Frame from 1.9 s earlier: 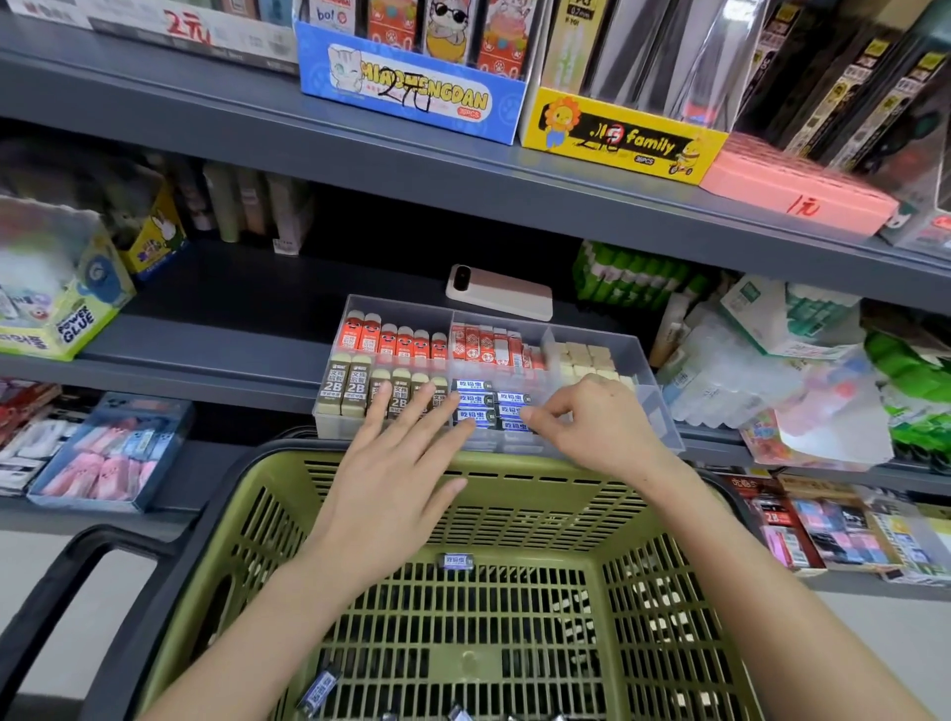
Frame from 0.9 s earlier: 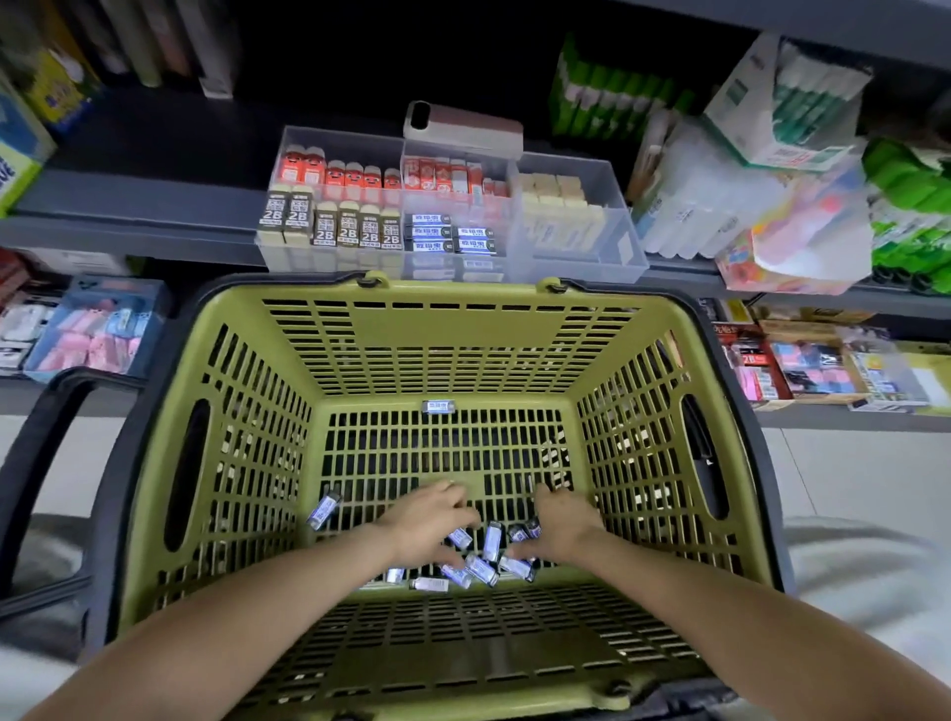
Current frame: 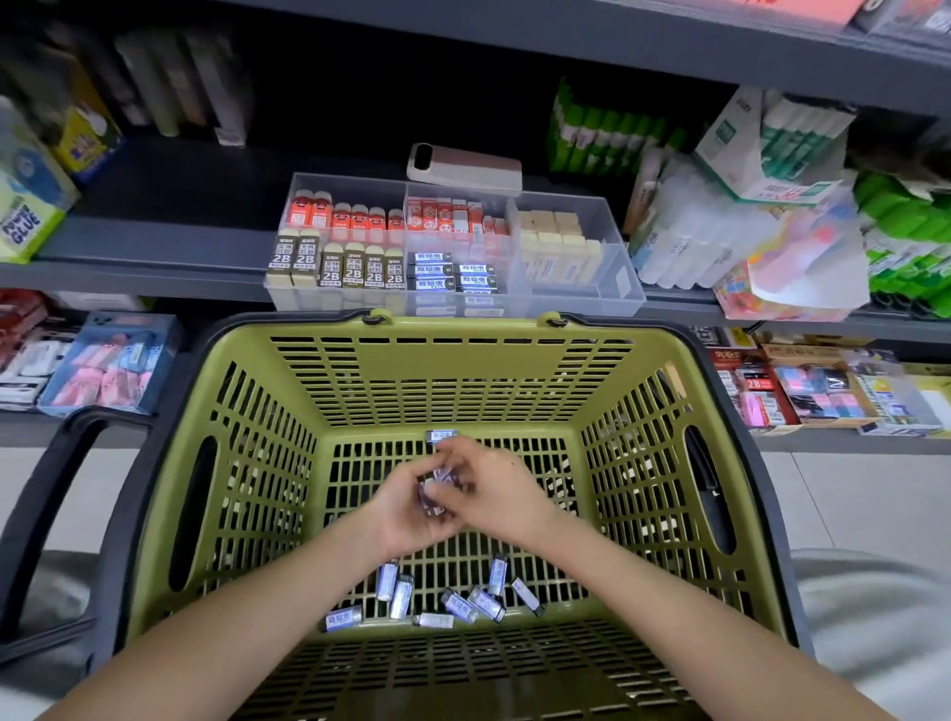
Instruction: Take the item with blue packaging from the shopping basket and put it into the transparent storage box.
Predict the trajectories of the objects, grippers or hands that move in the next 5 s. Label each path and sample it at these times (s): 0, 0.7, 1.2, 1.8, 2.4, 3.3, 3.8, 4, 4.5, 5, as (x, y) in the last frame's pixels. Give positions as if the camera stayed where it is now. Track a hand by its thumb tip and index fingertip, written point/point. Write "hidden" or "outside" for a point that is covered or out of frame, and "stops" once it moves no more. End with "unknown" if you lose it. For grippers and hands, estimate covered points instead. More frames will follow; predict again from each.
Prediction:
first bunch of blue-label erasers: (437, 489) (408, 491) (419, 491) (391, 322) (346, 268) (343, 301) (344, 306) (348, 310) stops
blue-label eraser: hidden (497, 562) (474, 499) (515, 299) (478, 286) (488, 265) hidden hidden hidden hidden
blue-label eraser: hidden hidden hidden hidden hidden hidden hidden hidden (406, 303) (487, 229)
left hand: (456, 456)/(473, 476) (445, 474)/(449, 482) (479, 451)/(477, 474) (427, 282)/(444, 297) (370, 237)/(405, 257) (363, 253)/(416, 266) (347, 252)/(411, 271) (343, 250)/(414, 268) (358, 253)/(416, 287) (360, 266)/(395, 306)
right hand: (428, 482)/(426, 442) (477, 582)/(497, 549) (454, 477)/(461, 449) (514, 280)/(533, 277) (480, 269)/(485, 278) (494, 271)/(504, 254) (472, 251)/(475, 243) (384, 280)/(375, 259) (406, 299)/(413, 278) (490, 231)/(506, 218)

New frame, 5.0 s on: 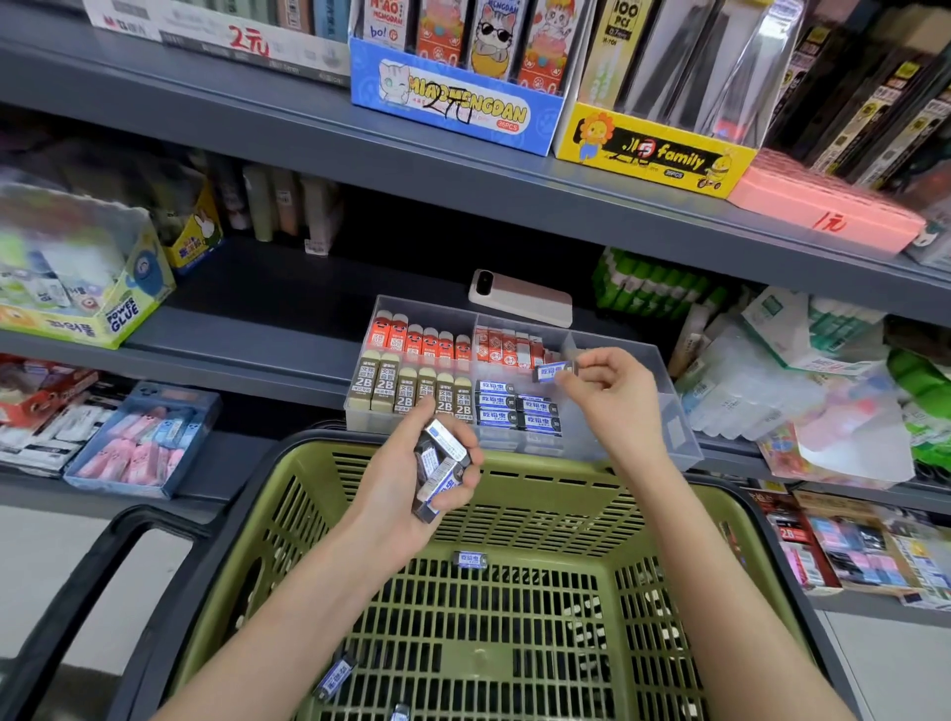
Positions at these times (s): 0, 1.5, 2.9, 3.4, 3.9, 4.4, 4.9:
first bunch of blue-label erasers: (438, 467) (466, 513) (448, 499) (447, 495) (451, 486) (504, 482) (509, 465)
blue-label eraser: hidden (529, 453) (537, 420) hidden hidden hidden hidden
blue-label eraser: hidden hidden hidden (452, 509) (588, 389) (570, 417) hidden
left hand: (438, 399)/(472, 448) (476, 416)/(538, 472) (455, 409)/(510, 460) (441, 408)/(491, 463) (468, 413)/(472, 492) (506, 475)/(532, 477) (508, 463)/(519, 453)
right hand: (556, 373)/(571, 362) (524, 426)/(519, 415) (542, 407)/(552, 412) (452, 504)/(461, 475) (591, 372)/(593, 364) (562, 395)/(562, 390) (555, 400)/(559, 394)

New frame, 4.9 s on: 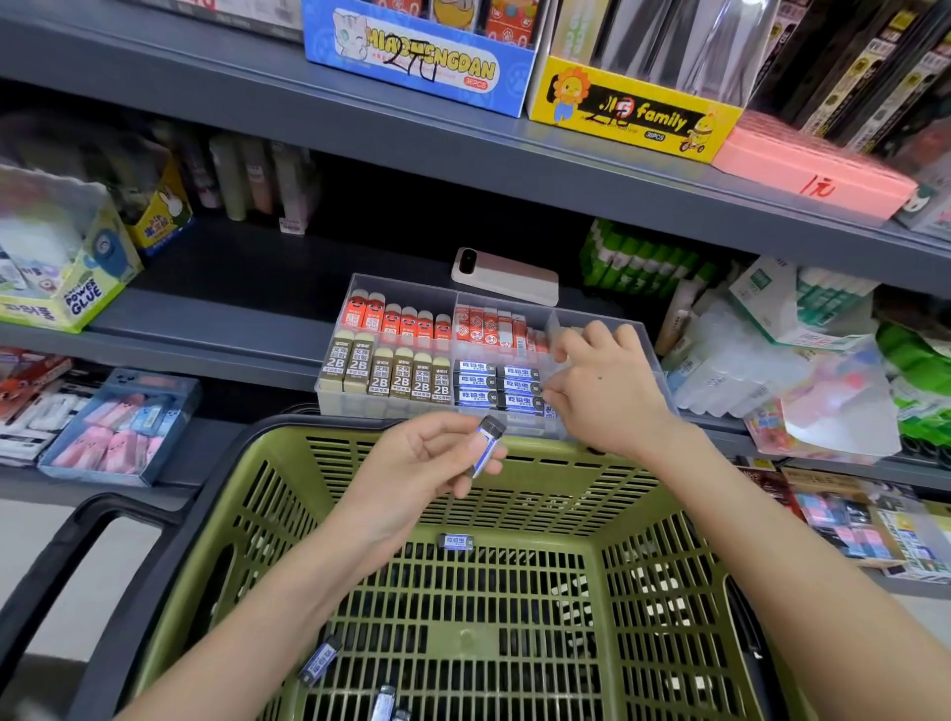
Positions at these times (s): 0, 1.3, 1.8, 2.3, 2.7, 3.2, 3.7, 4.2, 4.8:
second bunch of blue-label erasers: hidden hidden outside outside (437, 626) (383, 589) (355, 599) (337, 572) (342, 560)
blue-label eraser: (456, 541) (456, 541) (456, 541) (456, 541) (456, 541) (457, 544) (410, 545) hidden hidden
pair of blue-label erasers: (388, 706) (388, 706) (388, 706) (388, 706) (388, 706) (388, 706) (388, 706) (388, 706) (422, 658)
left hand: (484, 443)/(496, 432) (460, 433)/(467, 419) (449, 458)/(465, 450) (441, 586)/(452, 586) (425, 571)/(440, 596) (384, 578)/(414, 555) (357, 549)/(389, 566) (357, 532)/(384, 545) (356, 519)/(385, 527)
right hand: (537, 379)/(542, 373) (544, 390)/(540, 388) (465, 648)/(472, 640) outside/(464, 702) (442, 627)/(441, 619) (464, 554)/(466, 525) (402, 560)/(405, 541) outside/(375, 669) (424, 685)/(423, 647)

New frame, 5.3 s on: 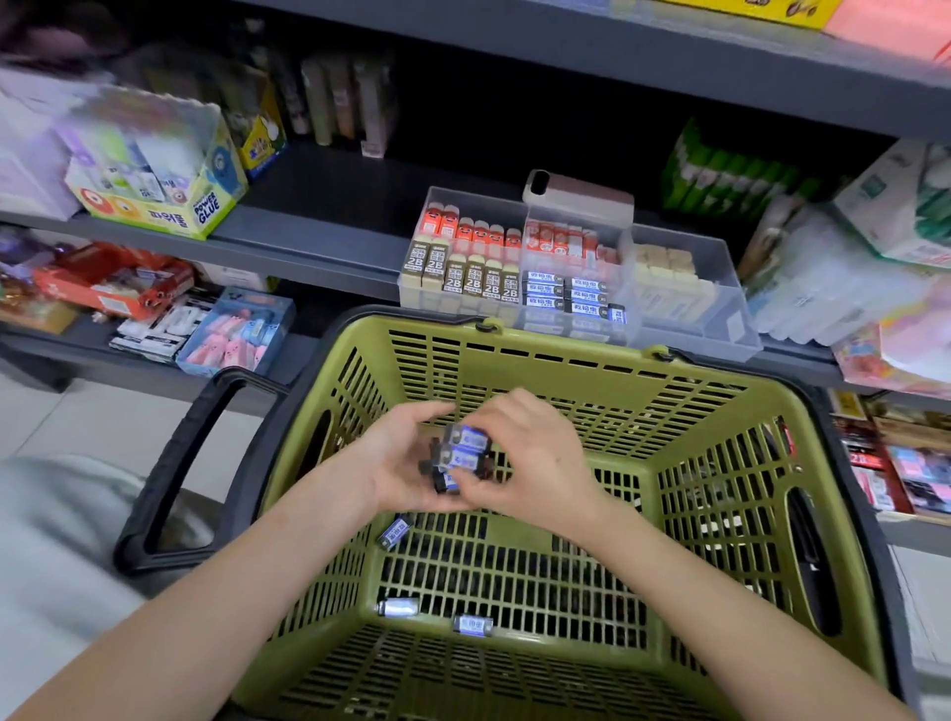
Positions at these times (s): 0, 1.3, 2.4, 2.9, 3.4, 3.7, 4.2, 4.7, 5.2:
second bunch of blue-label erasers: (453, 464) (400, 422) (375, 403) (388, 414) (489, 379) (499, 335) (463, 323) (455, 323) (453, 323)
blue-label eraser: (395, 531) (395, 531) (392, 534) (445, 446) (548, 351) (583, 286) hidden hidden hidden
blue-label eraser: (398, 607) (398, 603) (416, 523) (478, 450) (614, 339) (650, 274) (599, 244) (574, 254) (577, 253)
left hand: (466, 415)/(481, 446) (435, 386)/(453, 389) (409, 370)/(433, 368) (428, 356)/(431, 382) (548, 344)/(546, 363) (536, 291)/(543, 328) (486, 282)/(506, 308) stops
right hand: (454, 461)/(464, 423) (395, 621)/(402, 590) (395, 539)/(390, 516) (448, 457)/(454, 470) (567, 340)/(555, 330) (608, 276)/(599, 298) (569, 266)/(571, 268) (542, 268)/(549, 294) (577, 249)/(569, 273)

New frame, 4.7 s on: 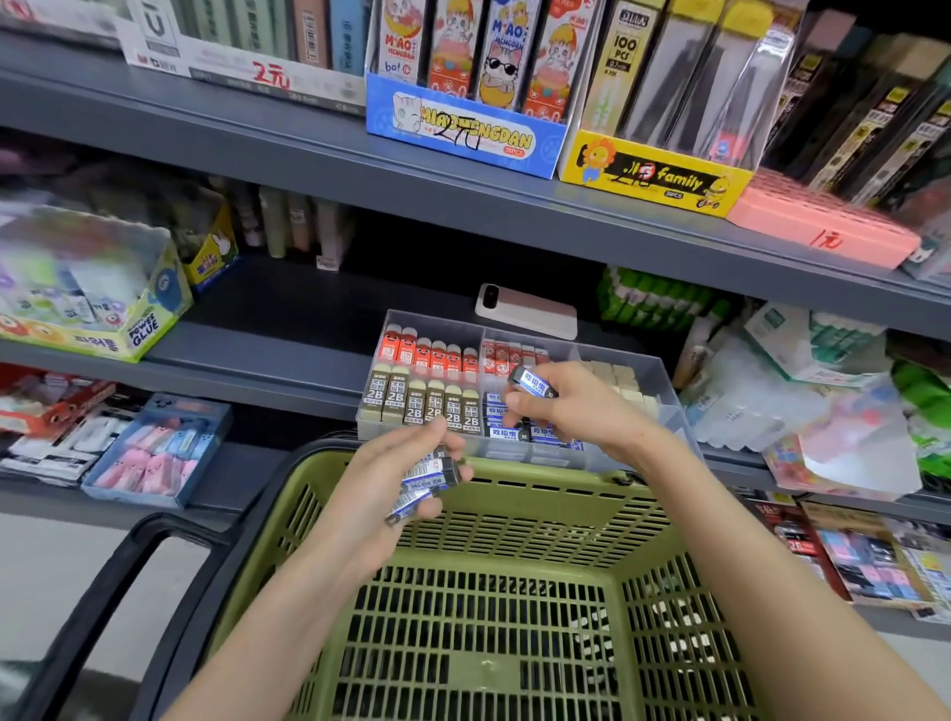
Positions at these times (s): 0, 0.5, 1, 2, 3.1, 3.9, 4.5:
second bunch of blue-label erasers: (423, 483) (420, 482) (417, 475) (411, 472) (403, 461) (425, 476) (436, 492)
blue-label eraser: (532, 384) (534, 382) (501, 409) (526, 379) (565, 364) (500, 390) hidden
left hand: (448, 424)/(466, 445) (445, 425)/(463, 445) (431, 419)/(461, 441) (423, 415)/(452, 437) (403, 403)/(432, 427) (422, 411)/(459, 439) (427, 408)/(476, 448)
right hand: (502, 396)/(509, 420) (533, 377)/(528, 400) (494, 387)/(503, 400) (524, 389)/(526, 377) (566, 365)/(569, 345) (506, 379)/(506, 385) (463, 442)/(467, 431)

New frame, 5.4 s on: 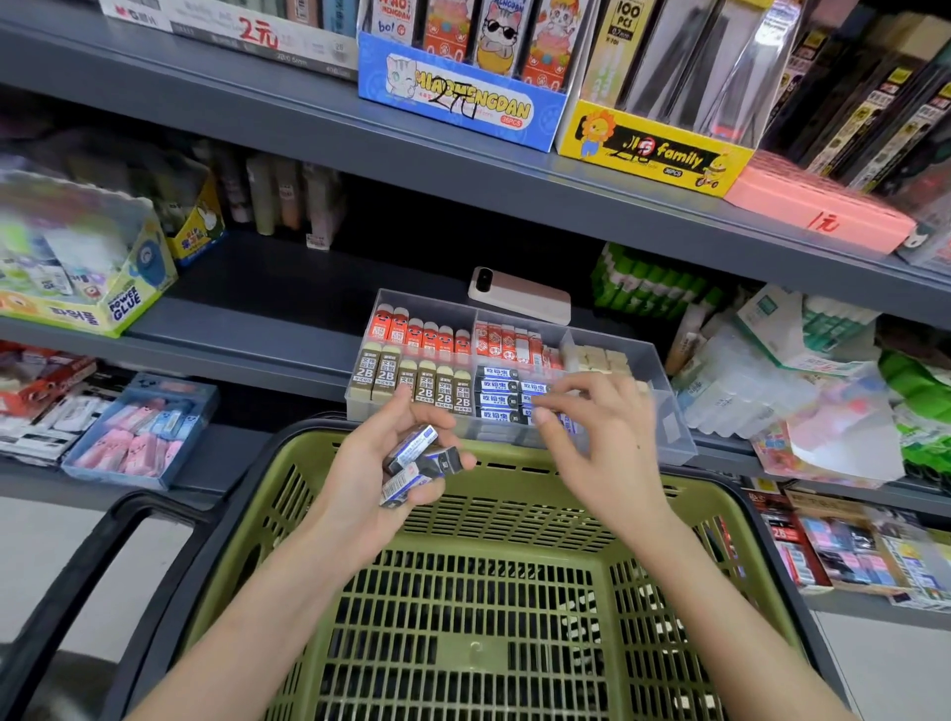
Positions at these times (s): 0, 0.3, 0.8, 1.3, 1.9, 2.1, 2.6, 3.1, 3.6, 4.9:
second bunch of blue-label erasers: (416, 464) (411, 457) (413, 468) (434, 445) (427, 416) (413, 413) (449, 445) (461, 422) (490, 419) hidden
blue-label eraser: hidden (435, 455) (572, 383) hidden hidden hidden hidden hidden hidden hidden
blue-label eraser: hidden hidden hidden hidden (438, 462) (536, 389) (538, 381) (534, 391) hidden hidden
left hand: (411, 389)/(458, 428) (410, 391)/(453, 426) (445, 434)/(461, 427) (461, 461)/(474, 397) (441, 425)/(459, 366) (433, 403)/(443, 356) (462, 454)/(494, 401) (467, 444)/(481, 405) (476, 429)/(500, 422) (535, 431)/(536, 386)
right hand: (530, 406)/(528, 406) (435, 461)/(434, 429) (591, 374)/(591, 364) (545, 389)/(547, 389) (440, 472)/(432, 441) (521, 398)/(525, 378) (540, 361)/(555, 365) (544, 377)/(569, 399) (533, 355)/(525, 371) (555, 383)/(569, 387)

